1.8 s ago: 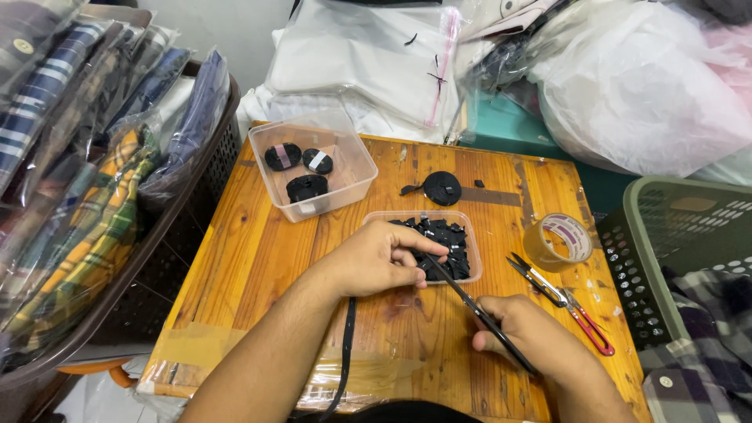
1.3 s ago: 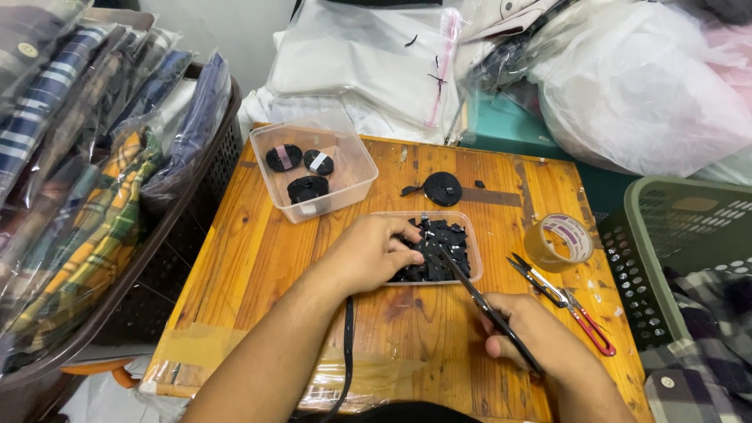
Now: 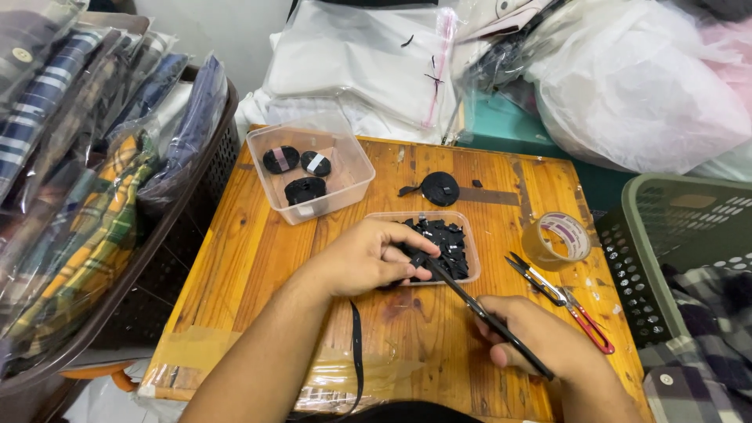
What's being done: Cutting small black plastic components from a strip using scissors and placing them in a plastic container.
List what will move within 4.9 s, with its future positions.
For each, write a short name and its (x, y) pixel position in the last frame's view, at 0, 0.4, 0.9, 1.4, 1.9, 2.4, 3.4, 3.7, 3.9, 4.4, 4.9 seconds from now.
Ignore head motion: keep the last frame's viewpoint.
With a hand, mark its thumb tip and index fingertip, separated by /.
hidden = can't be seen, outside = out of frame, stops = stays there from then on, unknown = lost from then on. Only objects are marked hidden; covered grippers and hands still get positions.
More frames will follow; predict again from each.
long black label strip: (357, 331) (357, 329) (357, 330) (357, 329) (357, 328) (353, 331) (375, 332) stops
left hand: (414, 270)/(436, 256) (415, 274)/(437, 253) (419, 279)/(440, 258) (417, 279)/(440, 260) (415, 278)/(443, 252) (415, 260)/(424, 241) (414, 279)/(434, 259) (413, 285)/(437, 262) stops
right hand: (495, 351)/(493, 338) (503, 355)/(499, 342) (480, 345)/(498, 340) (476, 345)/(494, 339) (464, 342)/(501, 334) (490, 343)/(496, 333) (495, 361)/(492, 340) (493, 359)/(494, 341) (490, 357)/(493, 339) (484, 352)/(495, 339) (476, 347)/(498, 337)

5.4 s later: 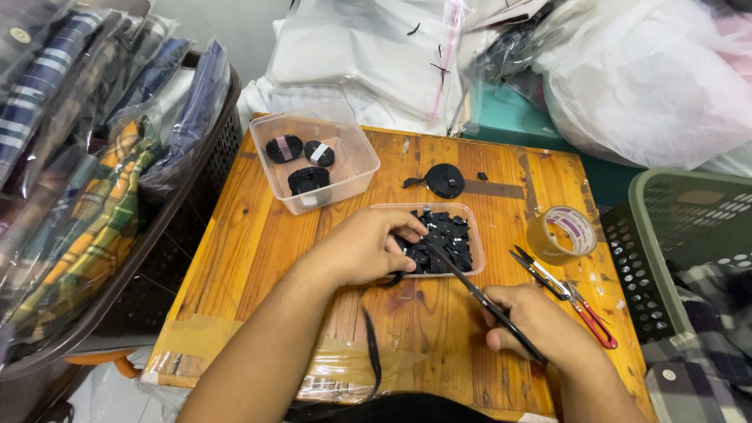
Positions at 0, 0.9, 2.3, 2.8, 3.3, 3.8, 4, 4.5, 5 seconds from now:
long black label strip: (371, 335) (393, 316) (381, 321) (375, 315) (370, 316) (380, 322) (380, 325) stops
left hand: (411, 270)/(427, 238) (422, 256)/(431, 238) (414, 275)/(443, 255) (406, 258)/(410, 258) (414, 242)/(422, 213) (416, 266)/(440, 249) (416, 274)/(441, 260) (418, 282)/(442, 263) (415, 284)/(442, 265)
right hand: (486, 340)/(500, 326) (499, 345)/(502, 329) (463, 338)/(504, 329) (488, 337)/(505, 323) (495, 335)/(493, 321) (493, 343)/(499, 332) (494, 344)/(497, 331) (484, 343)/(499, 333) (485, 342)/(503, 335)

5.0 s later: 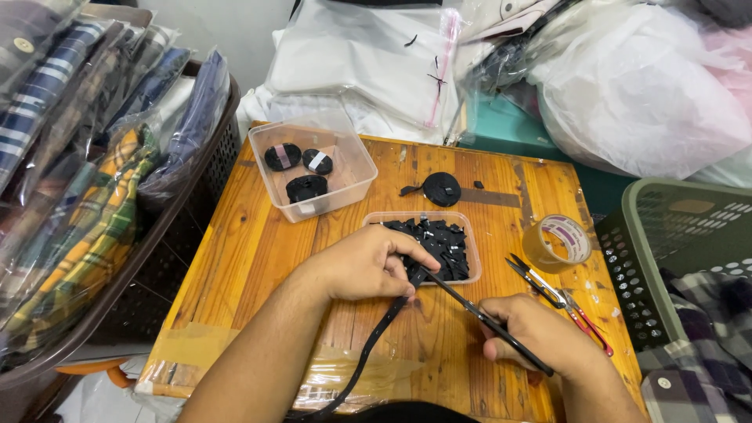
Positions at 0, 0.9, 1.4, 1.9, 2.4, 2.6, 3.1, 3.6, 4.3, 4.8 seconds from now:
large black scissors: (483, 316) (488, 312) (492, 318) (490, 316) (490, 313) (488, 312) (486, 313) (494, 308) (500, 294) (496, 317)
long black label strip: (374, 337) (370, 327) (368, 332) (362, 333) (374, 337) (372, 336) (371, 336) (363, 333) (369, 322) (386, 330)
left hand: (411, 291)/(438, 273) (417, 250)/(423, 249) (416, 263)/(432, 237) (414, 284)/(442, 260) (420, 288)/(446, 259) (419, 287)/(446, 261) (418, 290)/(446, 261) (411, 283)/(424, 253) (414, 236)/(410, 233) (416, 282)/(439, 259)
right hand: (481, 349)/(498, 342) (494, 351)/(498, 333) (490, 352)/(501, 337) (489, 351)/(501, 336) (493, 346)/(502, 334) (491, 344)/(501, 334) (486, 344)/(505, 336) (499, 343)/(501, 331) (495, 325)/(498, 315) (507, 352)/(498, 339)

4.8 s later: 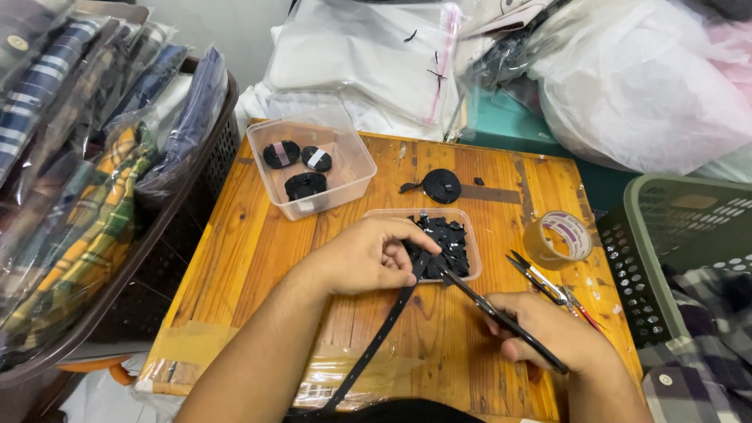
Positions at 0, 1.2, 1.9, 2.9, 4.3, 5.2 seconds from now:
large black scissors: (496, 314) (488, 315) (492, 308) (501, 286) (585, 236) (548, 257)
long black label strip: (385, 327) (374, 336) (370, 333) (396, 333) (375, 307) (342, 239)
left hand: (415, 279)/(438, 255) (410, 292)/(445, 272) (404, 280)/(423, 254) (429, 247)/(430, 233) (425, 264)/(436, 242) (459, 282)/(475, 249)
right hand: (506, 348)/(498, 336) (491, 347)/(507, 336) (501, 344)/(505, 332) (477, 311)/(493, 311) (526, 233)/(547, 243) (473, 269)/(501, 275)

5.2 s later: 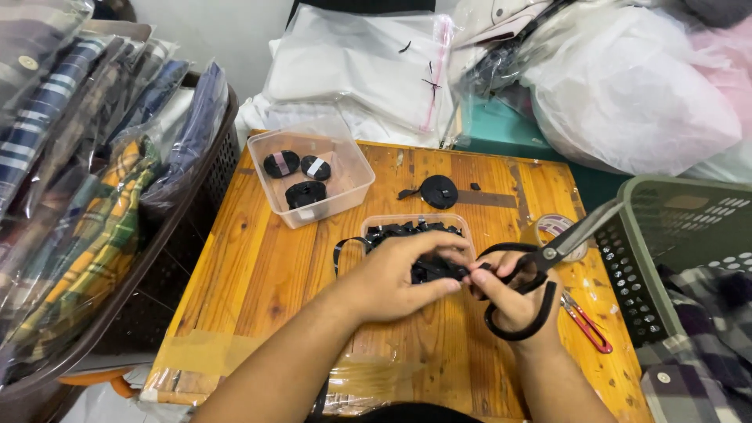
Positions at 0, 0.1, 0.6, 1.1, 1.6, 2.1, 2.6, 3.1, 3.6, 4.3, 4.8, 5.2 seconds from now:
large black scissors: (543, 257) (539, 259) (533, 257) (501, 261) (488, 269) (491, 289) (469, 302) (466, 302) (466, 305) (473, 299) (478, 299) (521, 243)
long black label strip: (343, 243) (344, 243) (343, 244) (329, 333) (330, 352) (328, 350) (341, 242) (341, 242) (341, 242) (342, 243) (342, 240) (347, 240)
left hand: (457, 282)/(472, 250) (458, 290)/(472, 259) (460, 291)/(454, 290) (391, 206)/(394, 215) (425, 250)/(412, 262) (419, 236)/(415, 246) (425, 239)/(420, 252) (430, 245)/(425, 259) (429, 246)/(426, 258) (414, 242)/(410, 262) (423, 232)/(436, 240) (442, 268)/(445, 274)
right hand: (470, 270)/(498, 276) (470, 272)/(496, 277) (469, 272)/(492, 274) (479, 267)/(484, 279) (469, 278)/(474, 288) (489, 312)/(481, 311) (467, 325)/(473, 328) (463, 325)/(470, 330) (456, 325)/(478, 331) (467, 327)/(469, 322) (465, 313)/(481, 318) (462, 268)/(488, 263)

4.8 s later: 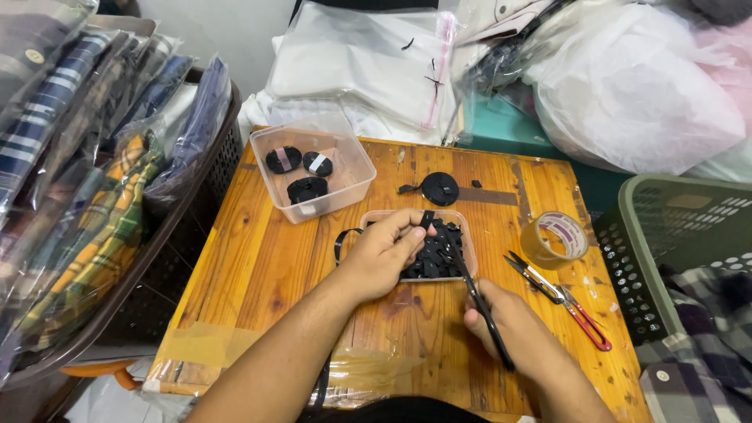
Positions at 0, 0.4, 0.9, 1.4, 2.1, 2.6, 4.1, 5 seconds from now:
large black scissors: (476, 296) (518, 240) (538, 241) (516, 257) (462, 305) (461, 304) (465, 303) (468, 300)
left hand: (421, 229)/(434, 237) (439, 265)/(443, 271) (439, 266)/(442, 282) (435, 251)/(436, 266) (432, 243)/(437, 263) (432, 246)/(433, 264) (431, 240)/(431, 250) (424, 250)/(424, 259)
right hand: (462, 310)/(478, 315) (459, 265)/(486, 260) (478, 256)/(503, 255) (518, 292)/(482, 278) (460, 326)/(454, 329) (455, 326)/(464, 335) (456, 327)/(464, 329) (457, 322)/(464, 321)

